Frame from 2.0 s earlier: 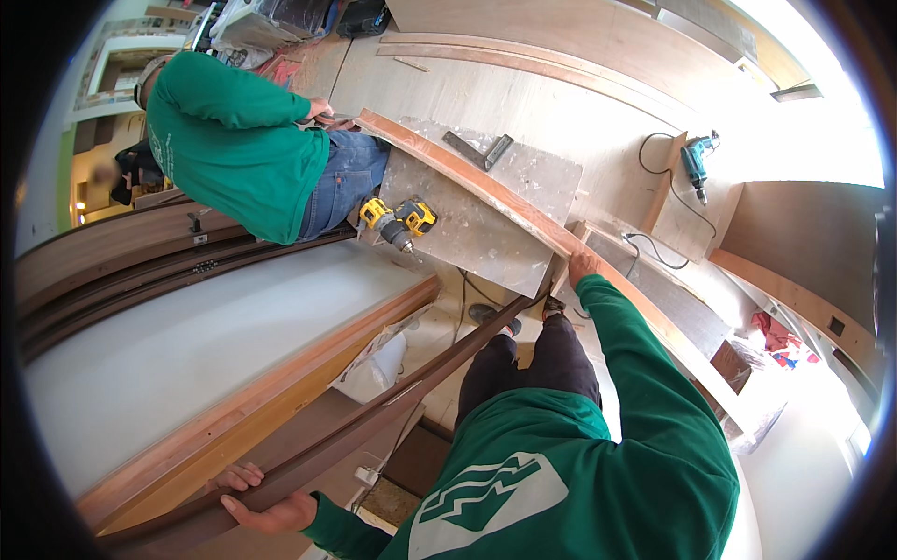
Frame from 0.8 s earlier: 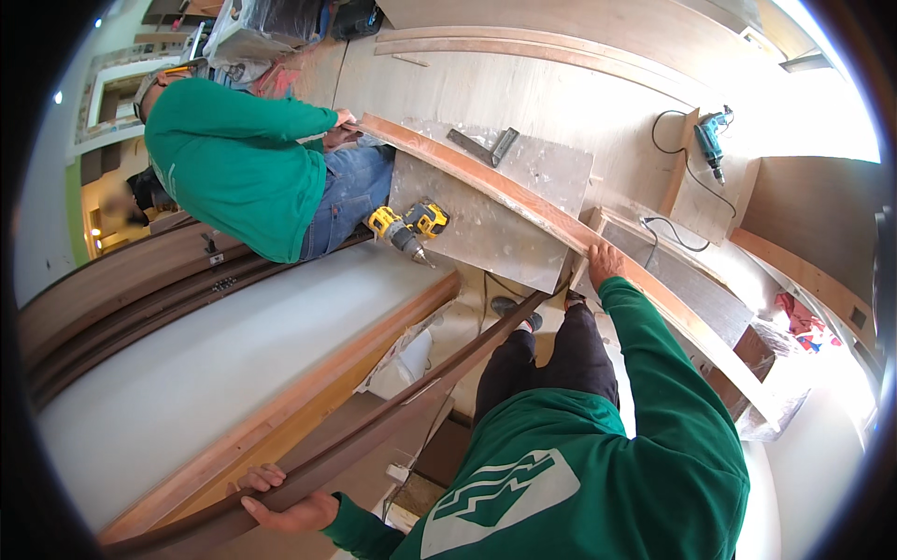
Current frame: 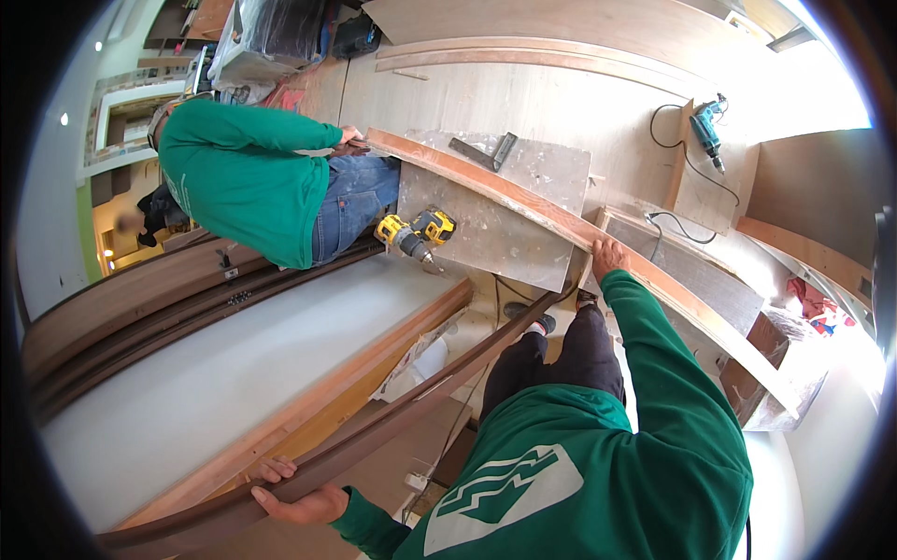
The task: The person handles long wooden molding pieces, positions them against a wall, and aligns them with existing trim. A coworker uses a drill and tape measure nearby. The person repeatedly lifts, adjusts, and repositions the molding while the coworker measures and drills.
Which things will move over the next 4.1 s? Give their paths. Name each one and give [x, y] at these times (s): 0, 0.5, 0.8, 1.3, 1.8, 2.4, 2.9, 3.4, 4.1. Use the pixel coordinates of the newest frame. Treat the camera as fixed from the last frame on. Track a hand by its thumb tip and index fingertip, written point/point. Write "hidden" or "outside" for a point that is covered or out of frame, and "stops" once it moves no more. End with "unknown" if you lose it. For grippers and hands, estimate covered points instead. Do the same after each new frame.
long dark brown wooden molding: [370, 431] [369, 432] [369, 432] [369, 434] [367, 435] [365, 436] [363, 437] [359, 444] [314, 468]
left hand: [252, 491]/[265, 476] [251, 493]/[240, 464] [250, 494]/[244, 464] [251, 495]/[243, 466] [251, 496]/[244, 467] [251, 496]/[246, 468] [251, 495]/[242, 467] [254, 493]/[269, 481] [269, 483]/[253, 459]
right hand: [598, 252]/[599, 250] [597, 253]/[599, 250] [598, 253]/[599, 249] [597, 252]/[599, 249] [597, 253]/[598, 250] [597, 252]/[598, 249] [598, 253]/[599, 248] [607, 262]/[606, 242] [618, 274]/[623, 252]

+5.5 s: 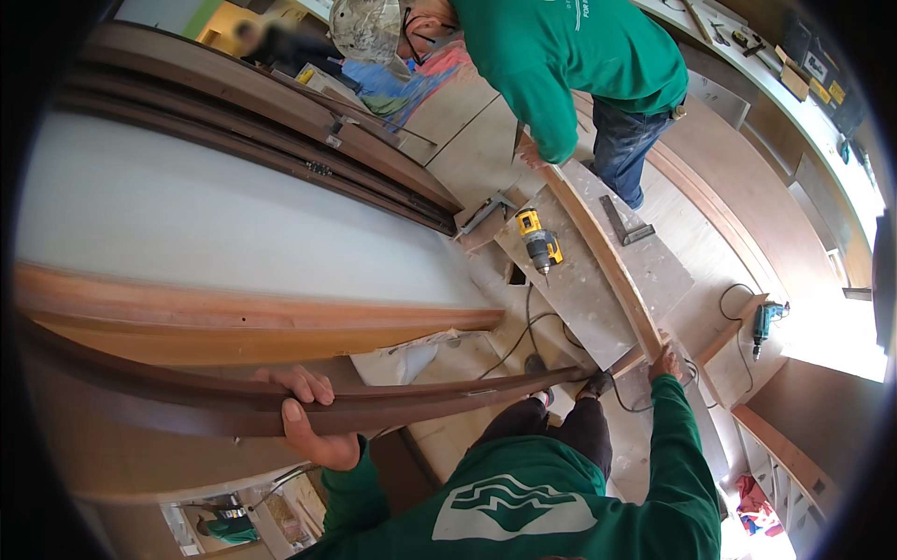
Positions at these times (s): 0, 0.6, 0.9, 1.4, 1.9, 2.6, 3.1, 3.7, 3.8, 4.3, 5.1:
long dark brown wooden molding: [350, 413] [362, 401] [359, 397] [357, 395] [362, 398] [367, 397] [372, 395] [372, 397] [384, 399] [390, 393] [397, 393]
left hand: [285, 406]/[264, 361] [293, 394]/[267, 351] [292, 392]/[265, 350] [291, 394]/[267, 347] [292, 392]/[270, 349] [297, 389]/[273, 347] [298, 390]/[277, 348] [291, 394]/[272, 350] [284, 394]/[268, 350] [285, 388]/[272, 346] [291, 389]/[272, 342]

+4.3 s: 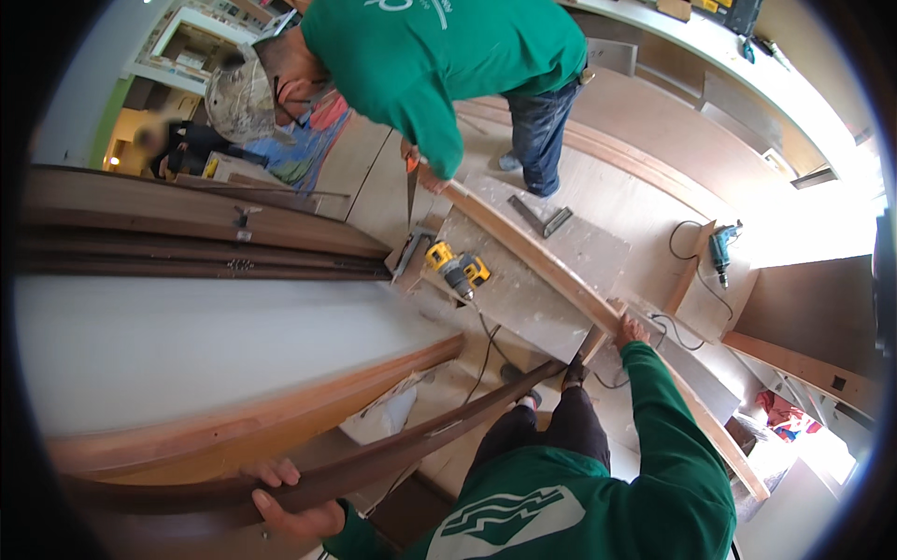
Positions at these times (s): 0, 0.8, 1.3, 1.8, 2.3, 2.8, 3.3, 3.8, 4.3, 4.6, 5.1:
long dark brown wooden molding: [343, 473] [343, 475] [346, 472] [348, 471] [346, 471] [348, 457] [352, 451] [359, 455] [363, 453] stops
left hand: [253, 494]/[235, 460] [254, 495]/[231, 459] [255, 496]/[231, 459] [253, 495]/[226, 456] [252, 493]/[232, 455] [244, 478]/[225, 442] [245, 475]/[231, 439] [249, 480]/[233, 442] [251, 479]/[230, 438] [251, 477]/[240, 438] [252, 475]/[259, 450]

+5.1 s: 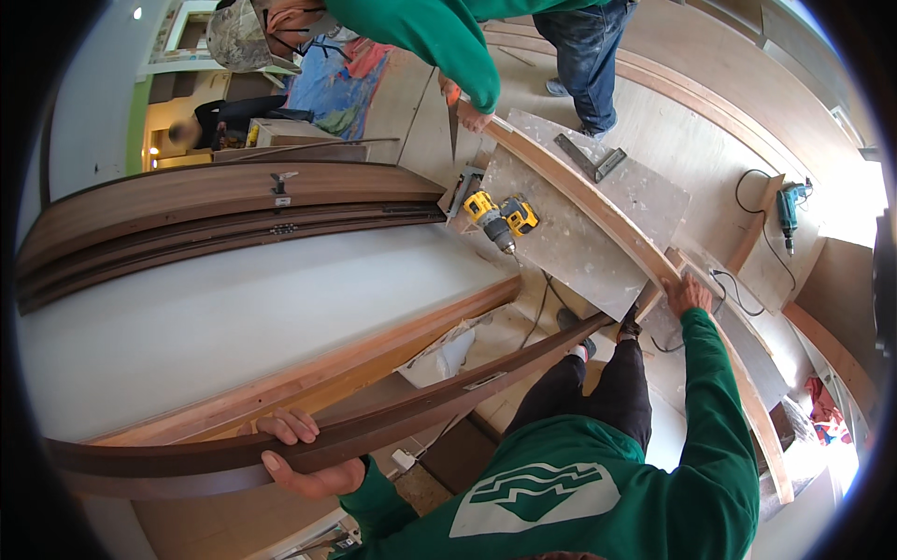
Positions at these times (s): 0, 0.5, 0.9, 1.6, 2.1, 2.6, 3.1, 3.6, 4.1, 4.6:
left hand: [262, 457]/[273, 431] [264, 460]/[259, 424] [266, 462]/[255, 425] [266, 463]/[253, 423] [264, 462]/[250, 418] [265, 464]/[253, 420] [265, 465]/[255, 421] [266, 463]/[251, 416] [266, 464]/[251, 419] [266, 460]/[261, 424]
right hand: [665, 282]/[685, 284] [662, 284]/[680, 286] [663, 284]/[681, 285] [663, 284]/[681, 284] [663, 282]/[682, 284] [666, 278]/[685, 281] [667, 279]/[686, 276] [666, 279]/[685, 280] [664, 282]/[681, 283] [661, 303]/[666, 287]

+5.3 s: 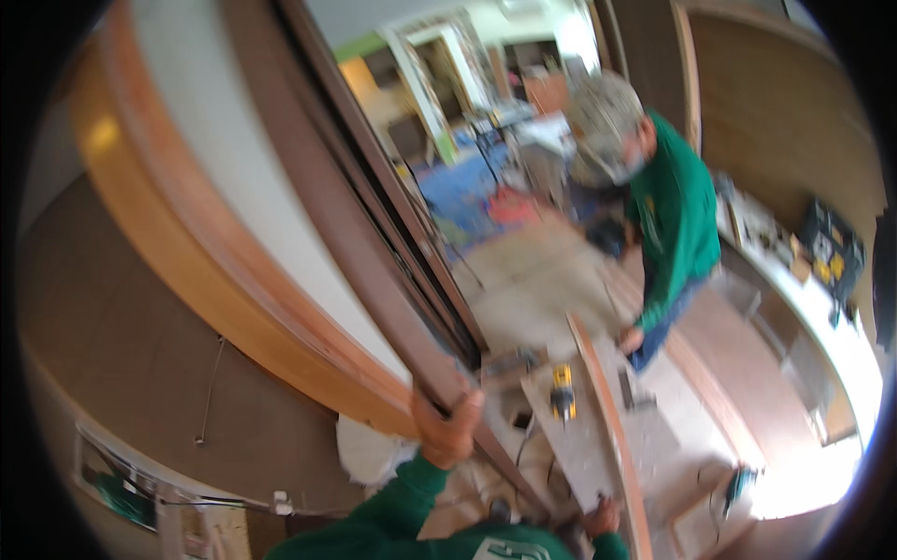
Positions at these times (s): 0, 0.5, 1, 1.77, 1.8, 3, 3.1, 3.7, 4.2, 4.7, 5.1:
long dark brown wooden molding: [399, 329] [431, 374] [432, 401] [413, 390] [412, 390] [362, 183] [376, 181] [462, 394] [457, 393] [484, 440] [491, 429]
long light reddish wooden strip: [629, 483] [629, 483] [629, 483] [659, 510] [662, 511] [639, 394] [635, 392] [638, 486] [645, 496] stops
left hand: [471, 395]/[444, 358] [450, 378]/[428, 342] [460, 418]/[439, 379] [442, 409]/[430, 375] [443, 409]/[431, 375] [496, 393]/[468, 369] [509, 392]/[481, 368] [495, 403]/[484, 376] [483, 407]/[478, 373] [457, 389]/[462, 380] [481, 379]/[482, 375]
right hand: [574, 515]/[599, 494] [504, 487]/[520, 461] [503, 497]/[518, 483] [655, 545]/[692, 539] [657, 548]/[693, 542] [653, 537]/[672, 528] [652, 535]/[670, 525] [644, 551]/[664, 544] outside [546, 558]/outside [545, 548]/[543, 553]

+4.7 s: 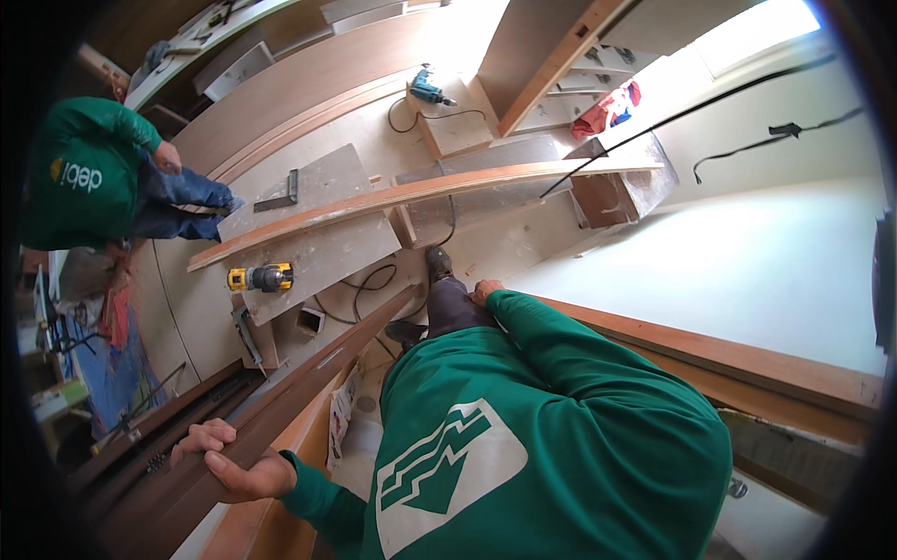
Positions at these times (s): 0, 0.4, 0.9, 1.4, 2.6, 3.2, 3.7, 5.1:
long dark brown wooden molding: [273, 410] [257, 402] [220, 361] [39, 285] [172, 447] [87, 359] hidden outside
left hand: [204, 453]/[199, 441] [187, 420]/[187, 414] [184, 348]/[162, 335] [228, 321]/[178, 322] [236, 408]/[190, 416] [270, 358]/[225, 367] [337, 329]/[267, 309] [394, 286]/[395, 297]
right hand: [468, 294]/[477, 293] [454, 299]/[460, 299] [373, 521]/[371, 507] [337, 462]/[345, 450] [412, 496]/[407, 479] [254, 460]/[163, 344] [173, 446]/[129, 399] [501, 212]/[486, 94]

